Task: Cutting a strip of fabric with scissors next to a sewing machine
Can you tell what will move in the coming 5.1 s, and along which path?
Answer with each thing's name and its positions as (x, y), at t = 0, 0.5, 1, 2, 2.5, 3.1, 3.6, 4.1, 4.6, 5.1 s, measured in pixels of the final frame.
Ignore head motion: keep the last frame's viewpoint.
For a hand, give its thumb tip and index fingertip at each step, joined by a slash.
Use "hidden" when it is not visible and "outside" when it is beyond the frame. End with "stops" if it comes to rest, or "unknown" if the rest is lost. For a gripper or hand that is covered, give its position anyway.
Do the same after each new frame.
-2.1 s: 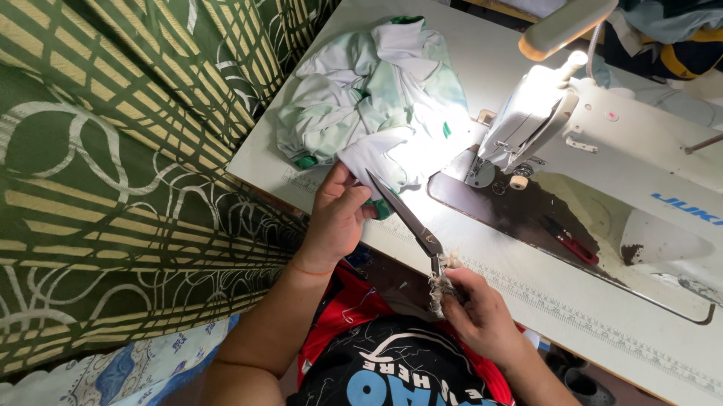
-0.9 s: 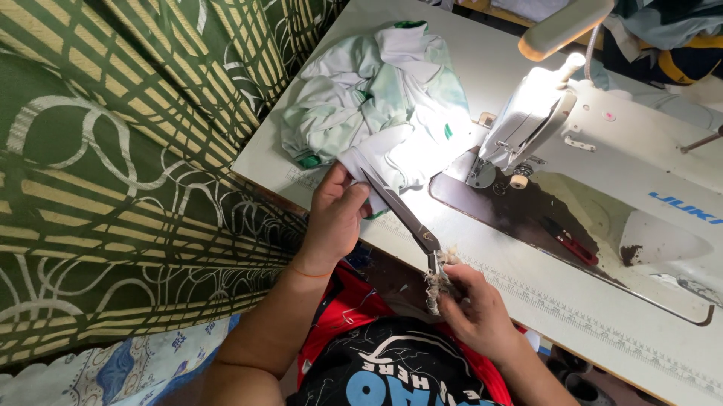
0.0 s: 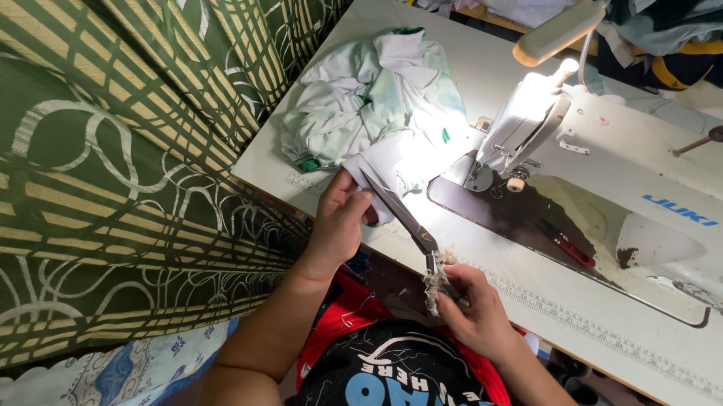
large scissors with cloth-wrapped handles: (425, 240) (425, 239) (423, 243) (427, 242) (562, 264) (575, 271) stops
white and pale green jersey: (378, 124) (380, 124) (379, 125) (378, 126) (370, 73) (347, 212) outside outside outside outside
left hand: (370, 192)/(374, 159) (369, 189)/(377, 168) (360, 181)/(363, 155) (365, 187)/(369, 164) (314, 49)/(321, 18) (663, 125)/(722, 106) outside (394, 233)/(396, 216) (374, 279)/(366, 273) (388, 285)/(374, 281)
right hand: (442, 298)/(447, 272) (444, 296)/(443, 280) (445, 299)/(444, 282) (445, 299)/(447, 283) (577, 322)/(579, 293) (537, 320)/(576, 262) outside unknown

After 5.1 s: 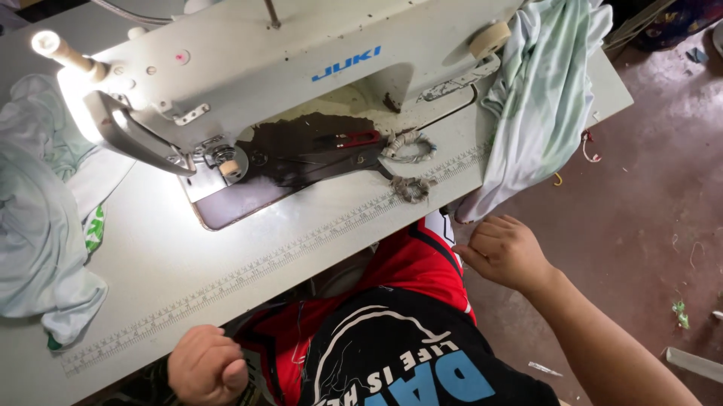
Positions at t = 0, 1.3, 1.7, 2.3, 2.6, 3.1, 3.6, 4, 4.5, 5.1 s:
large scissors with cloth-wrapped handles: (361, 160) (361, 160) (361, 160) (361, 160) (361, 160) (361, 160) (361, 160) (361, 160) (387, 185) (398, 193)
white jersey with green lettering and trim: (47, 209) hidden hidden (131, 273) (157, 245) outside (127, 258) (134, 250) (133, 233) (146, 252)
right hand: (456, 248)/(482, 253) (382, 181)/(385, 157) (387, 183)/(384, 158) (418, 173)/(403, 151) (426, 182)/(405, 165) (419, 176)/(399, 157) (430, 186)/(409, 172) (432, 181)/(404, 166) (451, 198)/(423, 168) (464, 211)/(434, 178)

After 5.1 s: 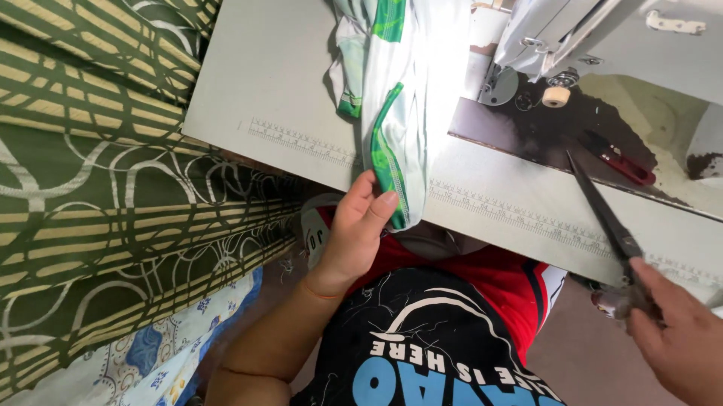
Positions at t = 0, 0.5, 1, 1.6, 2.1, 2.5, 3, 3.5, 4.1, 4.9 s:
large scissors with cloth-wrapped handles: (621, 242) (503, 255) (484, 265) (498, 269) (495, 265) (496, 265) (503, 267) (496, 258) stops
white jersey with green lettering and trim: (398, 96) (399, 86) (401, 81) (409, 69) (407, 66) (406, 67) (407, 63) (405, 62) stops
left hand: (394, 196)/(402, 169) (385, 194)/(382, 154) (418, 207)/(408, 176) (433, 213)/(425, 180) (432, 211)/(423, 177) (421, 198)/(416, 181) (407, 140)/(414, 135) (414, 168)/(410, 130) (420, 176)/(408, 130) (425, 181)/(412, 135)
right hand: (637, 310)/(638, 257) (515, 318)/(520, 270) (496, 316)/(500, 276) (501, 321)/(505, 280) (498, 318)/(501, 278) (503, 318)/(501, 281) (503, 316)/(504, 281) (495, 305)/(497, 270) stops

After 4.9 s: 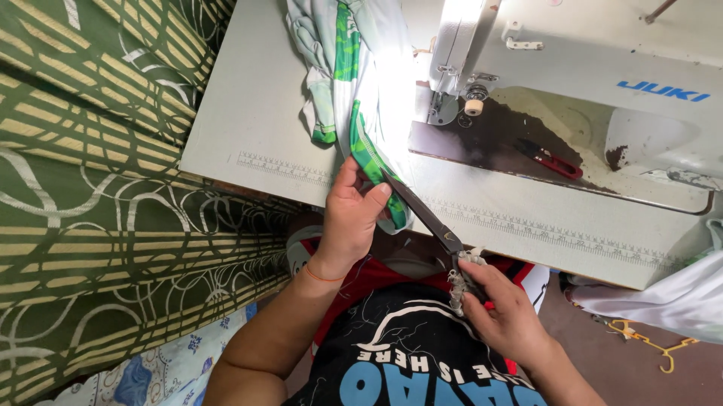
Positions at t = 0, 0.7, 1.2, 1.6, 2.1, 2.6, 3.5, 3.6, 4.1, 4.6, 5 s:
large scissors with cloth-wrapped handles: (448, 239) (443, 232) (445, 235) (456, 237) (456, 238) (457, 237) (457, 239) (456, 239) (471, 239) (464, 246) (452, 238)
white jersey with green lettering and trim: (357, 90) (357, 85) (357, 90) (355, 93) (356, 92) (355, 93) (354, 92) (355, 93) (364, 68) (364, 102) (357, 105)
left hand: (387, 185)/(373, 149) (395, 190)/(380, 152) (369, 163)/(374, 154) (381, 156)/(387, 146) (389, 171)/(384, 149) (400, 185)/(393, 161) (395, 180)/(385, 142) (384, 160)/(393, 149) (362, 130)/(376, 119) (380, 180)/(371, 132) (383, 187)/(377, 150)
right hand: (467, 295)/(461, 262) (465, 288)/(459, 256) (465, 292)/(459, 261) (471, 294)/(468, 263) (472, 295)/(469, 266) (473, 295)/(469, 265) (475, 298)/(470, 263) (475, 298)/(469, 264) (487, 303)/(486, 269) (480, 305)/(477, 273) (471, 296)/(468, 265)

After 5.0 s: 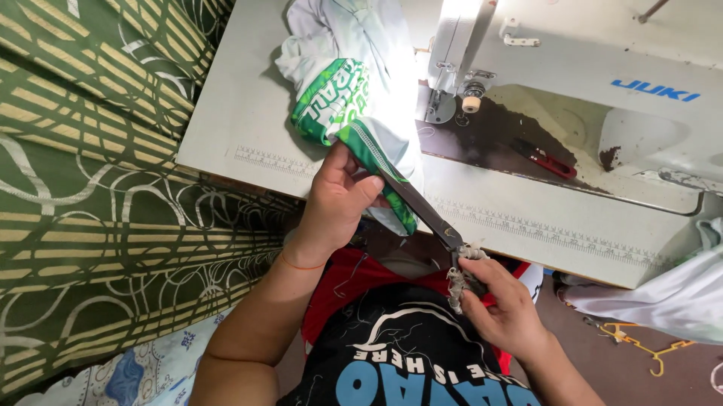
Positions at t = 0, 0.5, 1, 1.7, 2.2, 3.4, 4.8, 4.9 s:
large scissors with cloth-wrapped handles: (447, 235) (439, 225) (438, 220) (439, 218) (440, 218) (443, 220) (446, 225) (447, 225)
white jersey with green lettering and trim: (356, 99) (347, 93) (348, 86) (349, 86) (351, 88) (348, 86) (354, 87) (354, 87)
left hand: (381, 181)/(376, 145) (373, 172)/(366, 136) (378, 168)/(371, 130) (365, 154)/(361, 115) (373, 157)/(368, 133) (386, 162)/(381, 134) (375, 166)/(358, 132) (375, 166)/(359, 131)
right hand: (466, 292)/(463, 261) (458, 282)/(453, 252) (455, 275)/(453, 245) (457, 273)/(454, 245) (457, 273)/(456, 244) (457, 277)/(458, 246) (460, 279)/(469, 255) (460, 280)/(469, 254)

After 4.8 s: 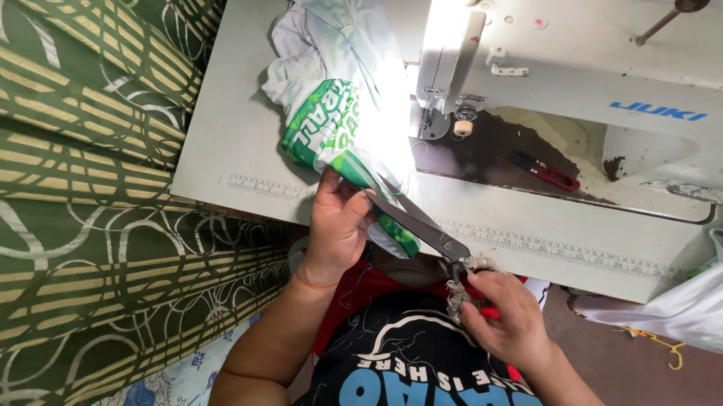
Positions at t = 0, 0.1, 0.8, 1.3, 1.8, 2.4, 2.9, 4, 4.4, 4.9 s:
large scissors with cloth-wrapped handles: (448, 247) (449, 246) (441, 242) (442, 243) (443, 245) (443, 241) (440, 241) (431, 234) (433, 240) (434, 250)
left hand: (371, 192)/(352, 157) (371, 193)/(353, 157) (372, 203)/(352, 167) (370, 205)/(348, 165) (360, 201)/(349, 162) (366, 202)/(363, 175) (364, 198)/(353, 162) (356, 194)/(350, 158) (360, 196)/(350, 160) (342, 182)/(337, 154)
right hand: (465, 303)/(473, 278) (465, 303)/(473, 277) (462, 304)/(468, 274) (463, 306)/(467, 277) (467, 306)/(464, 280) (467, 302)/(474, 270) (465, 301)/(465, 276) (459, 297)/(464, 268) (459, 300)/(455, 278) (461, 308)/(456, 288)

